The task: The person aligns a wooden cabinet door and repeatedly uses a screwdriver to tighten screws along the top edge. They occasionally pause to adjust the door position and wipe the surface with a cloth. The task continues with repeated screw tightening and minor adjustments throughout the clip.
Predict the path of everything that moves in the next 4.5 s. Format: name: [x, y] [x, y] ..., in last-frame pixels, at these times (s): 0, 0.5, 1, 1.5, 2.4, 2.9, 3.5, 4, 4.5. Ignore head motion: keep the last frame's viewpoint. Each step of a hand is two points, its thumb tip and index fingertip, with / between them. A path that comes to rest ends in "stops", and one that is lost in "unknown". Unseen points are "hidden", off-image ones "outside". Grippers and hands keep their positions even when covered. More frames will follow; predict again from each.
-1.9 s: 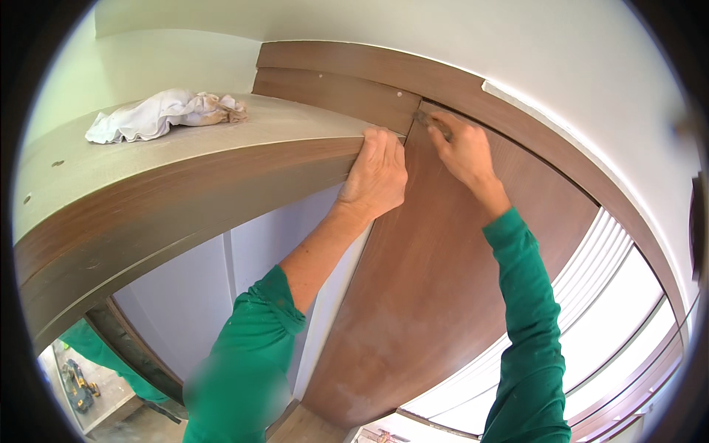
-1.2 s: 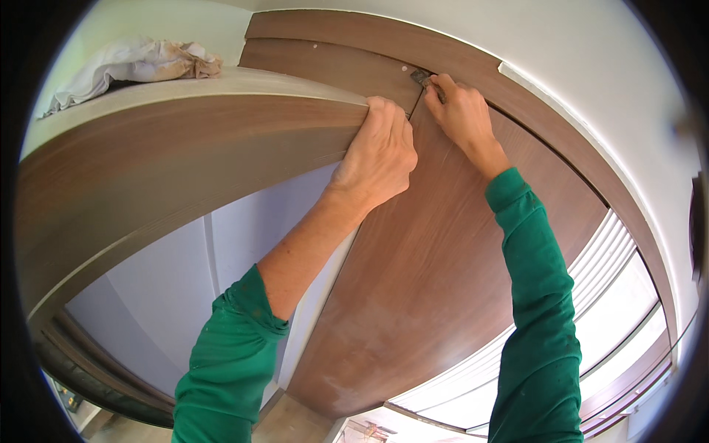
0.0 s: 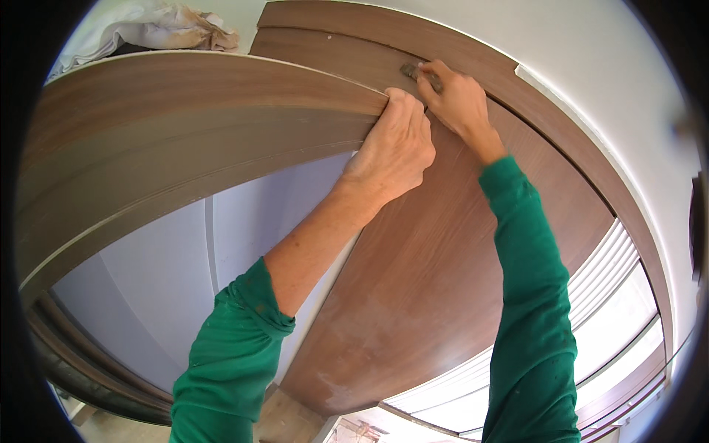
small metal scraper with wooden handle: [421, 75] [440, 73] [418, 61] [396, 57] [514, 125] [526, 150] [528, 150] [539, 155] [433, 77]
left hand: [405, 139]/[398, 122] [409, 135]/[399, 122] [414, 136]/[405, 116] [418, 134]/[407, 115] [408, 148]/[404, 111] [418, 103]/[416, 81] [390, 85]/[393, 61] [344, 133]/[351, 47] [290, 156]/[320, 52]
right hand: [424, 82]/[426, 71] [444, 80]/[448, 75] [415, 65]/[425, 65] [403, 64]/[404, 57] [514, 137]/[520, 118] [530, 165]/[537, 148] [530, 164]/[540, 147] [533, 162]/[541, 146] [438, 83]/[438, 81]

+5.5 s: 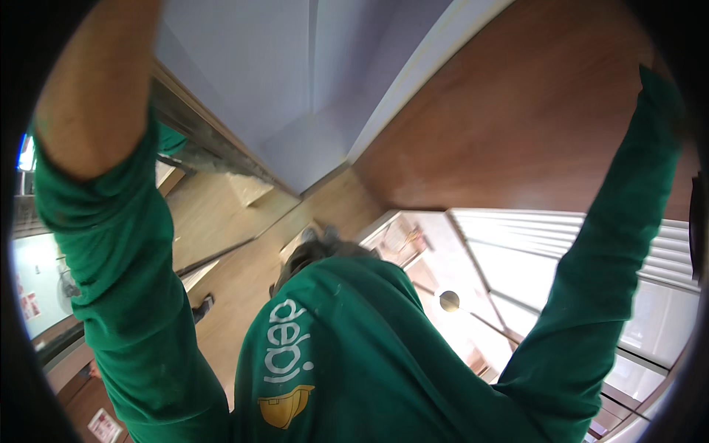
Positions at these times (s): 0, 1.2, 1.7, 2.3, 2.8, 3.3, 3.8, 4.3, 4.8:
small metal scraper with wooden handle: hidden [436, 218] [464, 184] [500, 139] [600, 88] hidden hidden hidden hidden

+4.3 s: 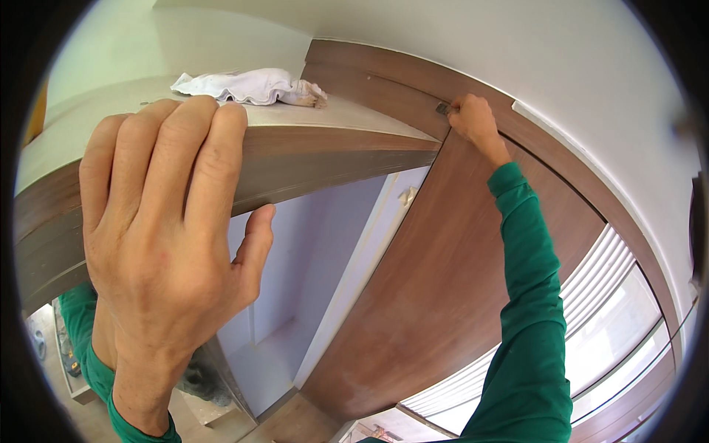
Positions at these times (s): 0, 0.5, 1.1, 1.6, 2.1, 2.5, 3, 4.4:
small metal scraper with wooden handle: [448, 110] [451, 110] [444, 106] [431, 90] [391, 86] [377, 79] stops
left hand: [220, 206]/[229, 105] [231, 202]/[238, 103] [223, 206]/[228, 108] [230, 205]/[228, 107] [233, 212]/[229, 110] [226, 214]/[230, 111] [230, 205]/[237, 110] [249, 195]/[235, 111]
right hand: [455, 111]/[454, 105] [459, 112]/[455, 106] [450, 104]/[454, 98] [440, 103]/[440, 88] [393, 86]/[394, 85] [378, 79]/[380, 76] [378, 74]/[384, 67] [374, 66]/[375, 62]

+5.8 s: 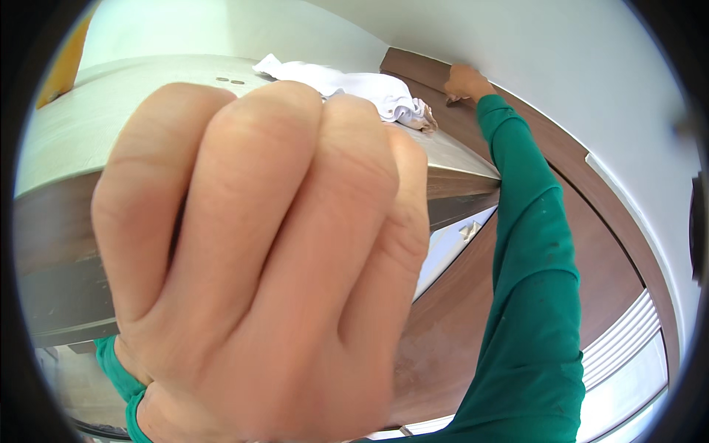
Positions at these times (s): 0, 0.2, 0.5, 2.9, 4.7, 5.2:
left hand: [346, 239]/[373, 136] [346, 242]/[364, 140] [338, 240]/[368, 141] [269, 323]/[261, 301] unknown

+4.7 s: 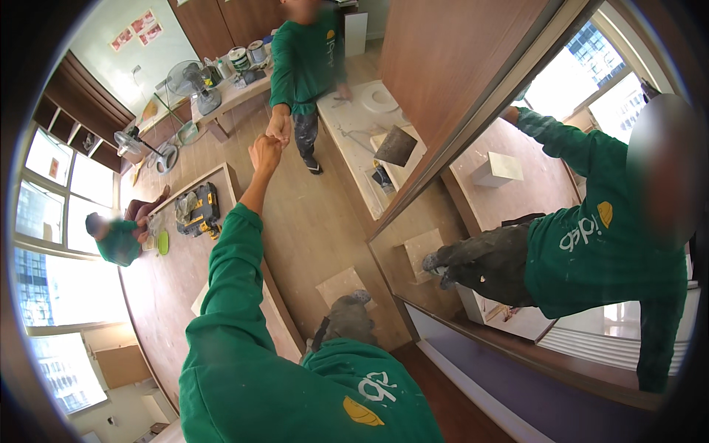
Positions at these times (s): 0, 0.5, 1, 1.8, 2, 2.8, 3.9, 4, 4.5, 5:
left hand: [282, 140]/[278, 142] [271, 132]/[274, 133] [330, 138]/[330, 140] unknown

